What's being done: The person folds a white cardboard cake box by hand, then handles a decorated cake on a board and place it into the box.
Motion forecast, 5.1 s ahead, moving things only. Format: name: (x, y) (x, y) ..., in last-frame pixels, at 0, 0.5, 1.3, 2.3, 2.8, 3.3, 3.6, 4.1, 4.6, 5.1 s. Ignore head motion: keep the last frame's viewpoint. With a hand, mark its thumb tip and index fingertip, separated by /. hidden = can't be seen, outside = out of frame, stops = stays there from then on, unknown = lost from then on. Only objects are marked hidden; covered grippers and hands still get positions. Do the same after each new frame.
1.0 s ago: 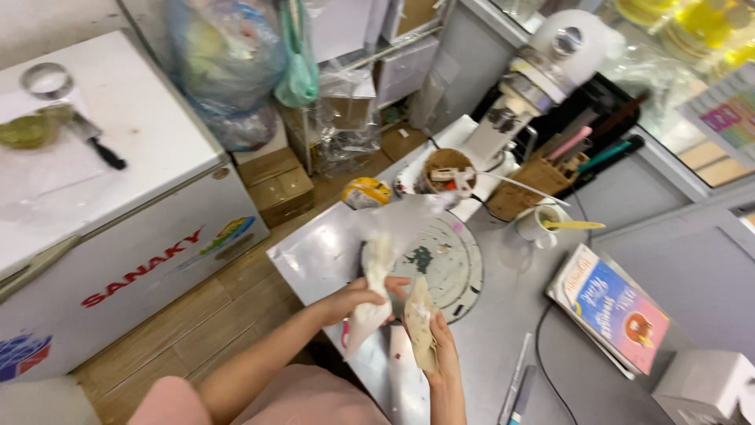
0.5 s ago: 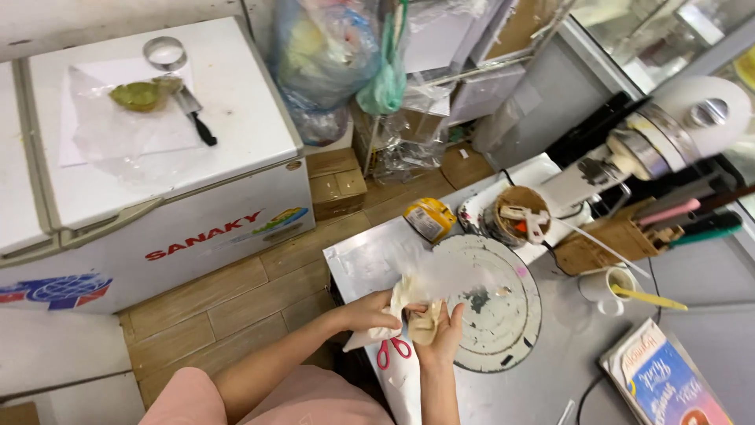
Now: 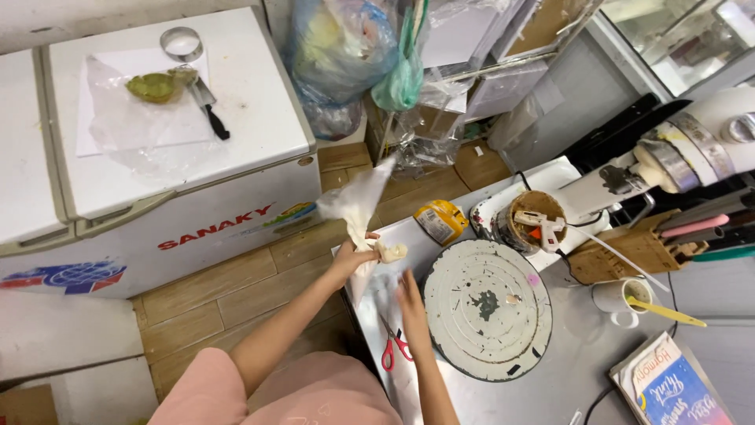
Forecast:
clear piping bag with white cream: (357, 230) (365, 235) (399, 285) outside (434, 327) (257, 292) (216, 304) (309, 312) (415, 368) outside
red-handled scissors: (393, 341) (401, 341) (523, 421) outside stops
orange cloth: hidden hidden outside outside outside (430, 357) (335, 294) outside outside outside
left hand: (378, 255)/(380, 237) (377, 252)/(369, 252) (417, 307)/(418, 308) outside (449, 356)/(444, 347) (281, 312)/(279, 301) (238, 324)/(238, 314) (321, 330)/(325, 318) (424, 396)/(419, 386) outside
right hand: (407, 290)/(409, 271) (391, 361)/(421, 338) (507, 414)/(527, 418) outside outside (415, 350)/(432, 340) (342, 305)/(347, 292) outside outside outside

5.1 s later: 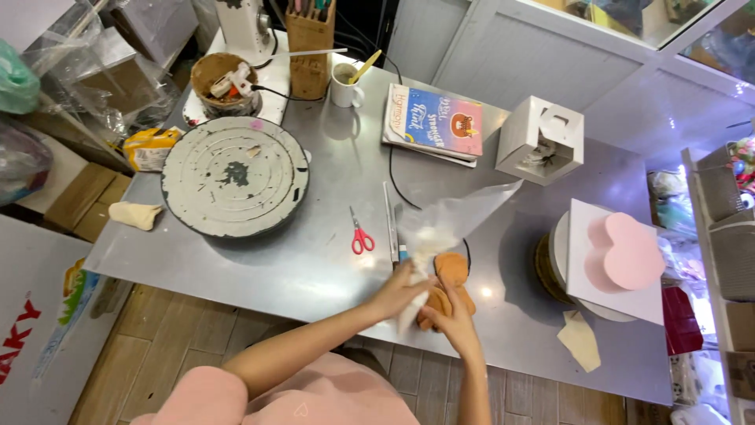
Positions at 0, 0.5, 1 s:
clear piping bag with white cream: (425, 257) (490, 280) hidden
left hand: (432, 282)/(422, 264) (392, 295)/(394, 282) (205, 310)/(212, 305)
right hand: (425, 311)/(442, 278) (477, 326)/(494, 301) (356, 281)/(357, 252)

